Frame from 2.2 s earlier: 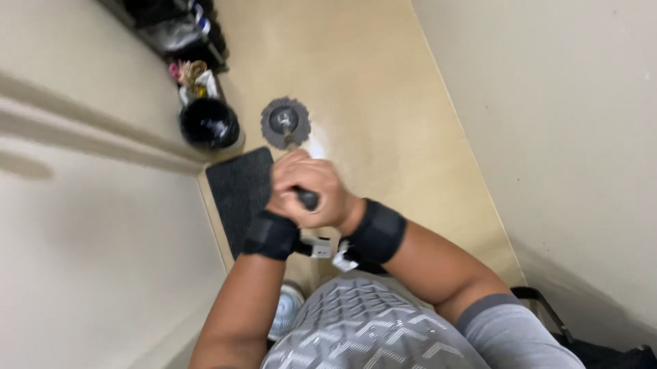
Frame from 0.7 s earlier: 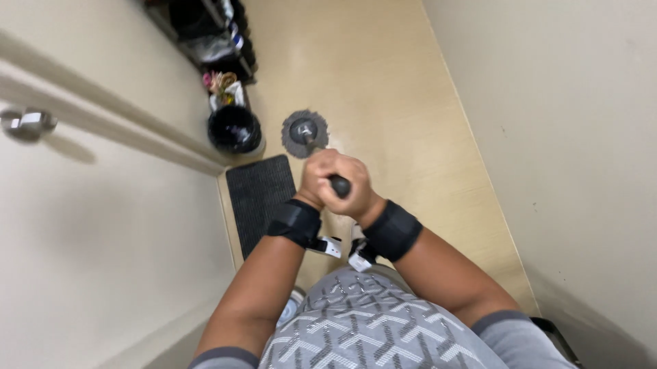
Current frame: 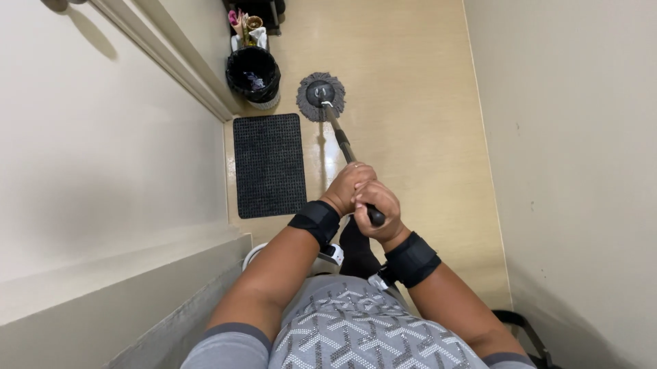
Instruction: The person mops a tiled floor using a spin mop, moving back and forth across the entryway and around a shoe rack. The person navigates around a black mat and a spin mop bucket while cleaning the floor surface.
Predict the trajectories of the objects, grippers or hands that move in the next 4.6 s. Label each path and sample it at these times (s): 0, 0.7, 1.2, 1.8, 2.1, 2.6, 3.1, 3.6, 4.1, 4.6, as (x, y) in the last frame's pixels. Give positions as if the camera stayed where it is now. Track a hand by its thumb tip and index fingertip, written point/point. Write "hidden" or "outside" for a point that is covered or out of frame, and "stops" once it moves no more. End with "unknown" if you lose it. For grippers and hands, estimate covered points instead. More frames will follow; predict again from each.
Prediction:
spin mop with round gray head: (338, 131) (358, 63) (367, 48) outside (342, 5) (333, 2) (353, 23) (355, 35) (374, 28) (356, 6)
left hand: (373, 189)/(365, 185) (388, 124)/(385, 118) (418, 92)/(404, 97) (413, 47)/(403, 50) (388, 50)/(381, 53) (380, 47)/(366, 47) (403, 65)/(393, 70) (405, 82)/(396, 83) (433, 70)/(420, 77) (410, 56)/(398, 66)
right hand: (360, 203)/(359, 199) (394, 130)/(394, 127) (428, 101)/(427, 94) (427, 37)/(428, 33) (402, 39)/(403, 33) (380, 16)/(385, 20) (410, 30)/(418, 38) (417, 57)/(422, 63) (471, 52)/(475, 54) (425, 24)/(434, 26)

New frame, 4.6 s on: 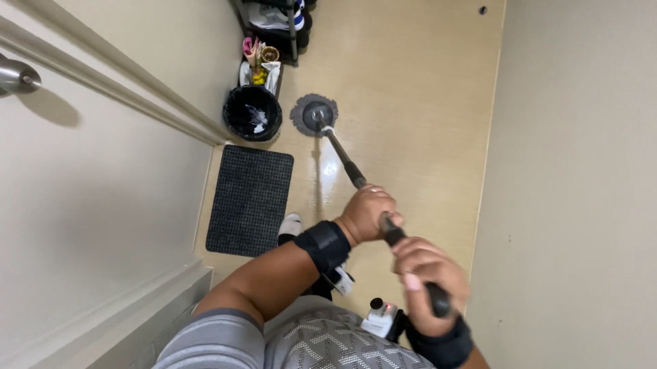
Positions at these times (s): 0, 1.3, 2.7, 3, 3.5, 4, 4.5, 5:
spin mop with round gray head: (349, 166) (352, 219) (305, 187) (317, 177) (319, 249) (321, 203) (358, 98) (395, 90)
left hand: (400, 215)/(385, 219) (383, 249)/(373, 249) (312, 291)/(309, 255) (288, 286)/(284, 258) (308, 308)/(309, 283) (308, 283)/(307, 259) (348, 210)/(343, 192) (394, 166)/(389, 144)
right hand: (404, 270)/(412, 279) (394, 332)/(401, 330) (316, 252)/(315, 237) (337, 247)/(332, 230) (351, 340)/(347, 317) (345, 279)/(341, 262) (375, 162)/(368, 152) (435, 176)/(426, 163)

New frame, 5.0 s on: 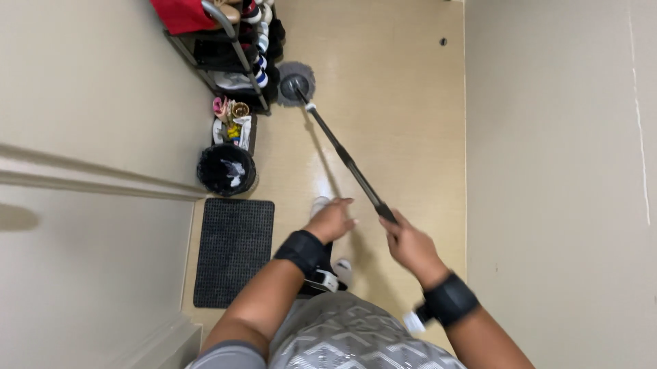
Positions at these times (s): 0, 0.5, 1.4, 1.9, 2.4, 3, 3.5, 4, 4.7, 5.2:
spin mop with round gray head: (343, 155) (327, 95) (356, 89) (374, 101) (401, 122) (421, 126) (422, 119) (385, 57) (352, 18) outside
left hand: (355, 222)/(350, 199) (351, 172)/(353, 146) (371, 149)/(367, 128) (413, 159)/(414, 135) (439, 176)/(442, 147) (456, 178)/(449, 156) (436, 179)/(429, 160) (379, 140)/(371, 131) (375, 99)/(378, 74) (349, 77)/(345, 52)
right hand: (390, 234)/(381, 222) (374, 166)/(365, 158) (425, 158)/(411, 147) (432, 164)/(419, 151) (472, 181)/(458, 170) (498, 191)/(487, 176) (499, 185)/(492, 173) (457, 111)/(453, 100) (403, 80)/(400, 68) (363, 50)/(361, 38)

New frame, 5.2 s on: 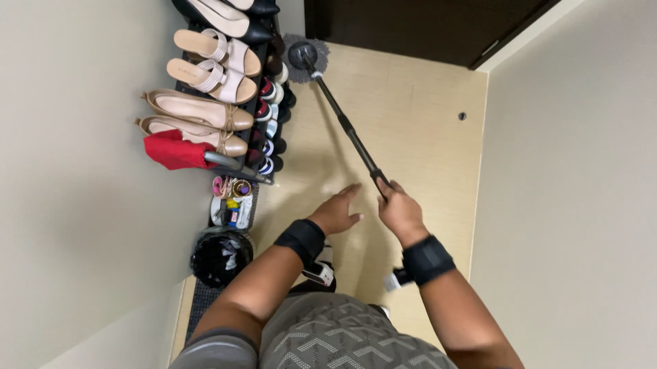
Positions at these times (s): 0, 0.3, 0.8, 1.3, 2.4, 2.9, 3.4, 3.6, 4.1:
spin mop with round gray head: (345, 123) (355, 145) (342, 137) (368, 190) (400, 213) (376, 117) (376, 54) (384, 18) outside
left hand: (361, 217)/(359, 184) (392, 217)/(399, 180) (384, 196)/(390, 182) (408, 243)/(406, 245) (420, 271)/(420, 267) (408, 178)/(403, 174) (414, 99)/(407, 95) (423, 56)/(415, 53) outside
right hand: (379, 197)/(379, 179) (406, 233)/(406, 212) (366, 201)/(363, 190) (397, 260)/(397, 259) (414, 295)/(417, 296) (396, 177)/(399, 182) (406, 75)/(405, 82) (413, 25)/(414, 30) outside

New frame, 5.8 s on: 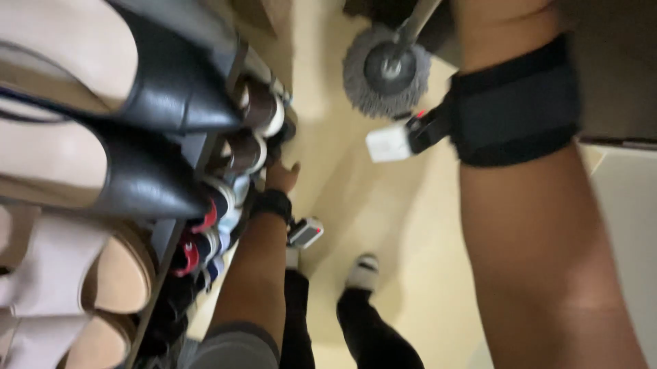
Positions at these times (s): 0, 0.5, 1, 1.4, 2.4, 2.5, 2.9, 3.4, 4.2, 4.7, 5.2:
left hand: (300, 165)/(274, 145) (295, 177)/(275, 165) (319, 180)/(298, 152) (408, 343)/(363, 227) outside outside outside outside outside outside outside

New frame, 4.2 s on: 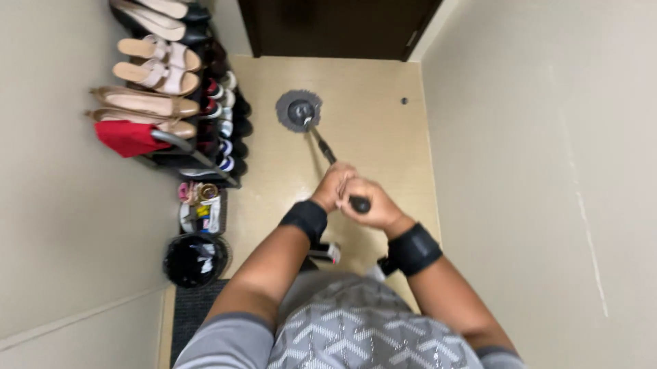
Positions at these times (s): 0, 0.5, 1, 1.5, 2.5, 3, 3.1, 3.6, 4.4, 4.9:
spin mop with round gray head: (325, 150) (363, 194) (364, 180) (335, 110) (371, 156) (392, 190) (392, 186) (366, 121) (356, 115) (395, 180)
left hand: (358, 186)/(355, 182) (405, 245)/(393, 240) (409, 238)/(400, 240) (354, 179)/(361, 155) (393, 218)/(392, 185) (416, 234)/(406, 203) (412, 234)/(402, 199) (379, 185)/(372, 154) (353, 179)/(349, 152) (411, 230)/(413, 192)
right hand: (340, 202)/(347, 202) (396, 299)/(394, 277) (402, 251)/(401, 239) (362, 167)/(360, 159) (417, 207)/(416, 195) (435, 258)/(434, 238) (431, 247)/(429, 232) (392, 176)/(386, 163) (387, 178)/(377, 163) (436, 237)/(432, 227)

